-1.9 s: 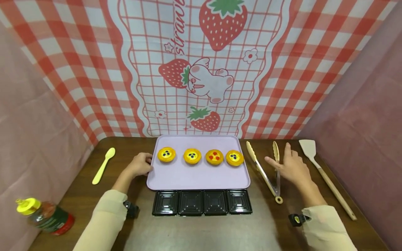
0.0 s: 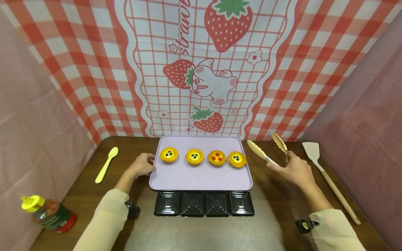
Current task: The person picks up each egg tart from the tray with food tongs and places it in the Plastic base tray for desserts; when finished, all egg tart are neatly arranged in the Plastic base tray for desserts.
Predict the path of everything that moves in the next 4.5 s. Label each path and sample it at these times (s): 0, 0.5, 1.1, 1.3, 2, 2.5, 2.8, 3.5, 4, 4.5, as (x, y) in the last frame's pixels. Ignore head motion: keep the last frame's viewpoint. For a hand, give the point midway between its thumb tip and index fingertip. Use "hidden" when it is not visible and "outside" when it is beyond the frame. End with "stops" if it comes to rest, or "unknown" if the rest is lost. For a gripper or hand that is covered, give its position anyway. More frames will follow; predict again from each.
metal tongs with cream tips: (279, 160) (269, 160) (260, 166) (259, 166) (258, 166) (260, 164) (264, 165) (276, 181) (279, 195) (273, 202)
blueberry egg tart: (237, 160) (237, 160) (237, 160) (237, 160) (237, 159) (237, 156) (239, 157) (244, 170) (246, 186) (243, 195)
right hand: (276, 162) (268, 166) (258, 166) (257, 167) (257, 167) (259, 165) (262, 167) (274, 182) (277, 197) (271, 204)

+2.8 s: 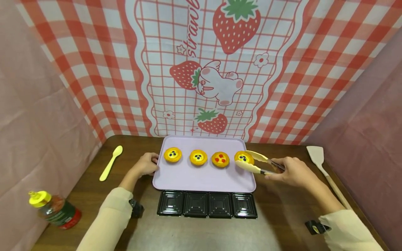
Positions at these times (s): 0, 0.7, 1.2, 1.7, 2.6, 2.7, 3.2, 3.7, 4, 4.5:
metal tongs with cream tips: (269, 167) (281, 184) (284, 198) (277, 204) (275, 207) (275, 207) (275, 206) (281, 192) (273, 178) (253, 164)
blueberry egg tart: (244, 159) (248, 172) (251, 188) (247, 197) (246, 202) stops
right hand: (267, 169) (278, 185) (282, 200) (275, 206) (273, 209) (273, 208) (273, 208) (279, 192) (271, 179) (250, 166)

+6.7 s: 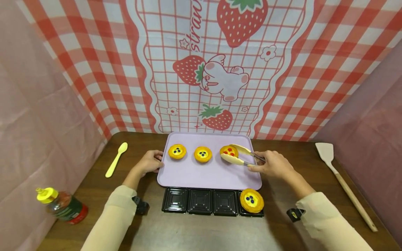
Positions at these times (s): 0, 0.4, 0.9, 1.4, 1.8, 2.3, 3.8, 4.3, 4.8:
metal tongs with cream tips: (251, 160) (254, 160) (258, 163) (260, 176) (263, 188) (260, 201) (257, 209) (257, 209) (251, 182)
egg tart with red berries: (229, 153) (232, 151) (233, 156) (229, 167) (230, 180) (229, 194) (225, 203) stops
right hand: (250, 161) (253, 160) (257, 166) (259, 178) (261, 190) (259, 203) (256, 210) (257, 208) (248, 181)

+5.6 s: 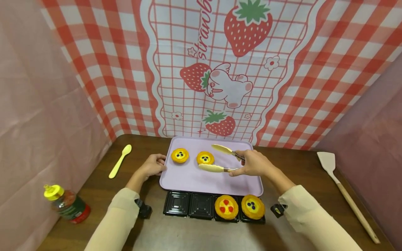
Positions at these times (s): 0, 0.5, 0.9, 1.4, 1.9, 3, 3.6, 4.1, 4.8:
metal tongs with cream tips: (232, 162) (227, 162) (226, 161) (226, 162) (228, 160) (239, 170) (241, 187) (238, 192) (231, 201)
blueberry egg tart: (205, 159) (205, 159) (205, 159) (206, 159) (207, 156) (210, 165) (209, 183) (206, 190) (203, 201)
right hand: (231, 163) (225, 163) (226, 163) (226, 164) (227, 162) (239, 171) (241, 189) (238, 195) (231, 201)

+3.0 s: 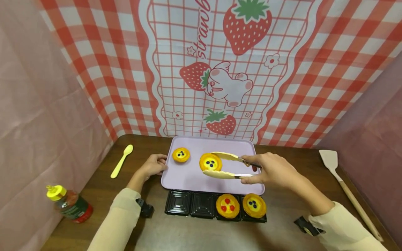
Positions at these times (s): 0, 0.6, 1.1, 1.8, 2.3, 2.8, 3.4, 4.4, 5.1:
metal tongs with cream tips: (239, 169) (241, 186) (239, 191) (231, 200) (231, 201) (232, 202) (230, 195) (218, 162) (204, 147)
blueberry egg tart: (210, 164) (209, 182) (207, 189) (204, 200) stops
right hand: (239, 170) (242, 188) (238, 194) (232, 200) (231, 201) (231, 202) (229, 196) (216, 165) (203, 149)

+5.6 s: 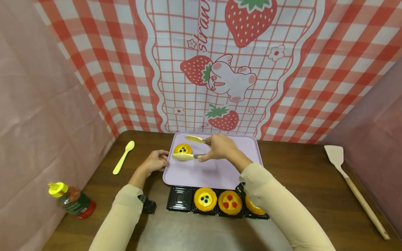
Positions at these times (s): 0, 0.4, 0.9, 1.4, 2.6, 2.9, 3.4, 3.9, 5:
metal tongs with cream tips: (202, 149) (202, 151) (201, 152) (202, 152) (208, 159) (210, 164) (211, 178) (208, 187) (203, 192)
blueberry egg tart: (183, 151) (183, 151) (183, 151) (183, 151) (183, 157) (183, 162) (181, 178) (181, 190) (179, 196)
right hand: (201, 151) (202, 154) (200, 155) (201, 155) (209, 163) (211, 167) (212, 180) (209, 188) (204, 195)

